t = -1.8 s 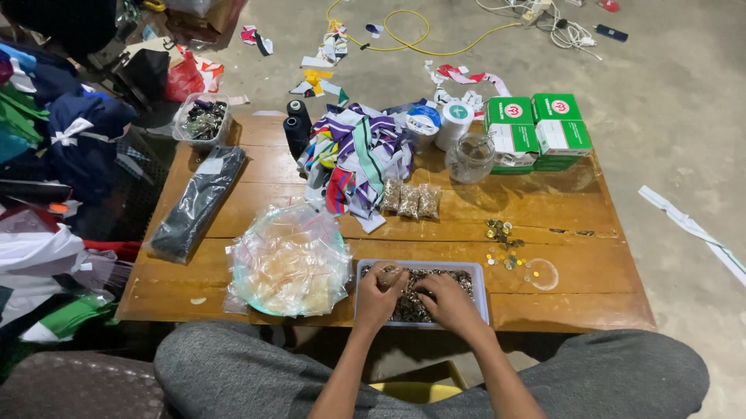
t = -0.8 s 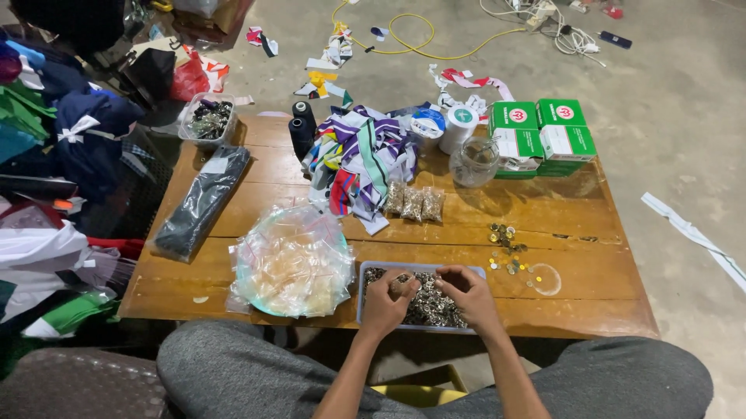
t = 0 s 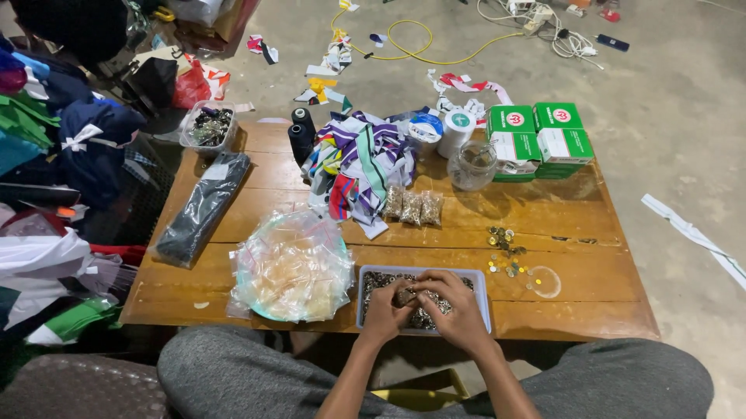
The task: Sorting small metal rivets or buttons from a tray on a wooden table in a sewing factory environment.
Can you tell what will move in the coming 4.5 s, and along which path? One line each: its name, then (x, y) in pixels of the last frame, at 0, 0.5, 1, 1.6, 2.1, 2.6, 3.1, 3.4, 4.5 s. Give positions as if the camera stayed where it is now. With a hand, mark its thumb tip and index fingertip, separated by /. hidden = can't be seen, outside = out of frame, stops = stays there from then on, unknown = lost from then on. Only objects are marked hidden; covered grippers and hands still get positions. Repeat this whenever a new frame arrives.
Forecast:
left hand: (425, 299)/(420, 293) (419, 303)/(422, 293) (418, 303)/(422, 294) (417, 297)/(424, 285) (419, 301)/(423, 293) (417, 297)/(425, 290) (430, 313)/(427, 287) (419, 306)/(422, 288) (414, 309)/(428, 304)
right hand: (420, 297)/(414, 289) (416, 303)/(412, 297) (421, 302)/(418, 289) (432, 297)/(423, 284) (427, 298)/(418, 286) (434, 297)/(424, 287) (435, 300)/(427, 287) stops

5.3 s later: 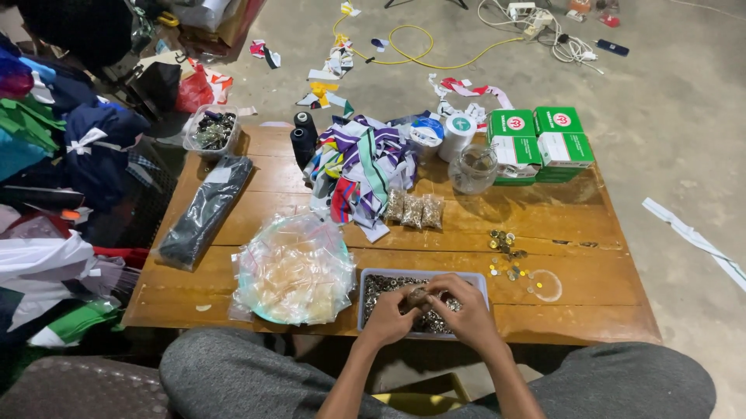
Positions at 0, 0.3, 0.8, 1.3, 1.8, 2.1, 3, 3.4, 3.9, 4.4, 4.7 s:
small clear bag full of metal rivets: (416, 299) (413, 299) (417, 299) (421, 291) (424, 291) (463, 238) (450, 208) stops
small clear plastic zip bag: hidden hidden hidden hidden hidden hidden hidden hidden (297, 257) (366, 268) (413, 290)
left hand: (428, 308)/(431, 290) (431, 306)/(431, 292) (429, 307)/(432, 295) (423, 294)/(426, 287) (417, 284)/(422, 282) (415, 288)/(416, 276) (415, 289)/(417, 280) (369, 270)/(372, 260) (310, 271)/(291, 249) (381, 274)/(371, 250) (419, 304)/(419, 271)
right hand: (427, 300)/(426, 291) (423, 304)/(416, 294) (425, 304)/(422, 296) (430, 296)/(430, 286) (428, 291)/(427, 284) (474, 231)/(473, 230) (460, 195)/(458, 193) (473, 221)/(473, 208) (457, 291)/(447, 277) (442, 296)/(433, 289) (432, 291)/(424, 291)

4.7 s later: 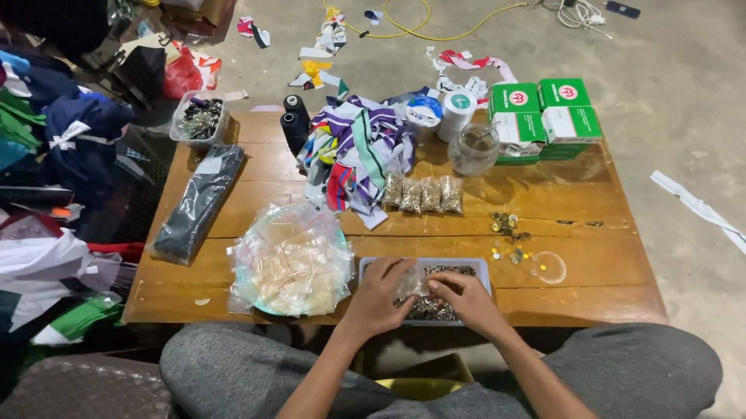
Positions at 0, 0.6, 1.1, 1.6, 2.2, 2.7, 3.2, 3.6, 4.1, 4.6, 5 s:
small clear plastic zip bag: (410, 282) (428, 272) (421, 284) (422, 294) (415, 296) (412, 289) (413, 298) (407, 285) (405, 280) (408, 278) (416, 285)
left hand: (417, 296)/(416, 263) (424, 288)/(422, 281) (430, 300)/(419, 282) (435, 309)/(429, 281) (425, 306)/(422, 281) (407, 304)/(410, 278) (419, 305)/(426, 287) (415, 293)/(417, 272) (416, 289)/(413, 262) (421, 287)/(409, 259) (425, 298)/(416, 268)
right hand: (431, 283)/(422, 282) (423, 295)/(423, 290) (430, 290)/(435, 291) (432, 290)/(444, 302) (430, 294)/(419, 300) (442, 301)/(428, 285) (429, 312)/(418, 292) (448, 284)/(442, 274) (442, 297)/(430, 285) (445, 281)/(434, 272) (439, 286)/(439, 270)

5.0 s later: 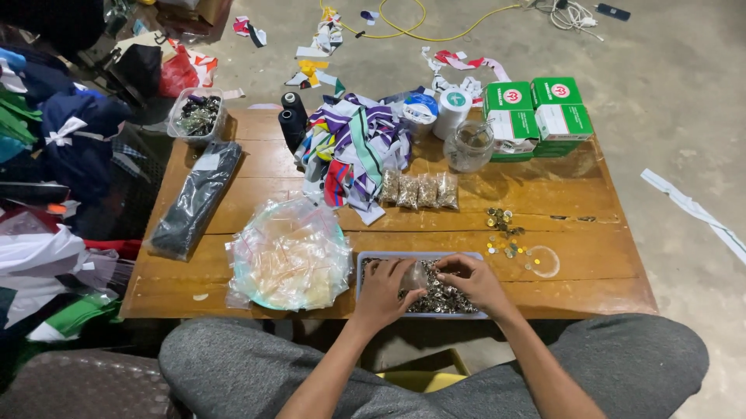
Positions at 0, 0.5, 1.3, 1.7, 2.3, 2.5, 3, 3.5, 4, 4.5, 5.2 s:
left hand: (423, 291)/(414, 261) (422, 286)/(414, 264) (416, 277)/(407, 259) (421, 284)/(408, 260) (424, 294)/(419, 268) (419, 284)/(417, 267) (420, 281)/(413, 261) (421, 282)/(411, 263) (423, 286)/(415, 265) stops
right hand: (436, 278)/(437, 263) (432, 273)/(427, 265) (435, 277)/(428, 270) (443, 282)/(437, 274) (426, 284)/(421, 280) (443, 274)/(433, 265) (439, 282)/(434, 275) (447, 273)/(440, 267) (442, 275)/(440, 261) (453, 270)/(446, 259) (447, 282)/(440, 271)

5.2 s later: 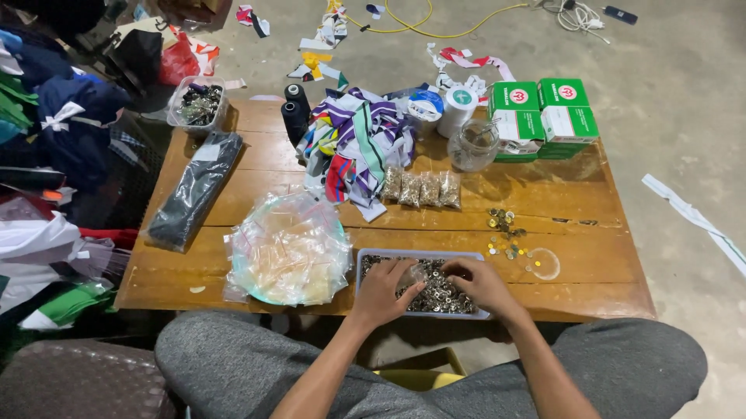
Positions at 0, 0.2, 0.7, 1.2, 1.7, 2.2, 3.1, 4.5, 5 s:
small clear plastic zip bag: (411, 278) (413, 278) (416, 281) (402, 271) (403, 273) (404, 273) (402, 268) stops
left hand: (425, 286)/(416, 264) (425, 287)/(416, 265) (425, 290)/(418, 269) (420, 275)/(409, 255) (422, 276)/(410, 256) (422, 279)/(412, 259) (418, 273)/(409, 256) stops
right hand: (448, 281)/(441, 270) (443, 277)/(440, 265) (433, 275)/(430, 262) (434, 278)/(429, 272) (435, 281)/(440, 275) (437, 276)/(440, 268) (449, 286)/(441, 279) (426, 291)/(421, 281) (430, 283)/(431, 277)

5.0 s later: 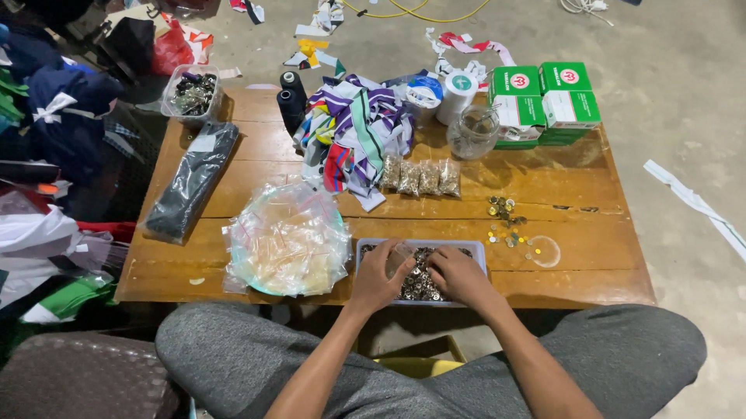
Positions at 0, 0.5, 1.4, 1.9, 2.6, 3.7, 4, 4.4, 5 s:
right hand: (429, 273)/(430, 267) (434, 260)/(433, 256) (444, 277)/(439, 270) (446, 259)/(441, 247) (434, 271)/(427, 261) (428, 274)/(435, 271) (439, 266)/(443, 263) (443, 263)/(443, 254) (445, 258)/(441, 251)

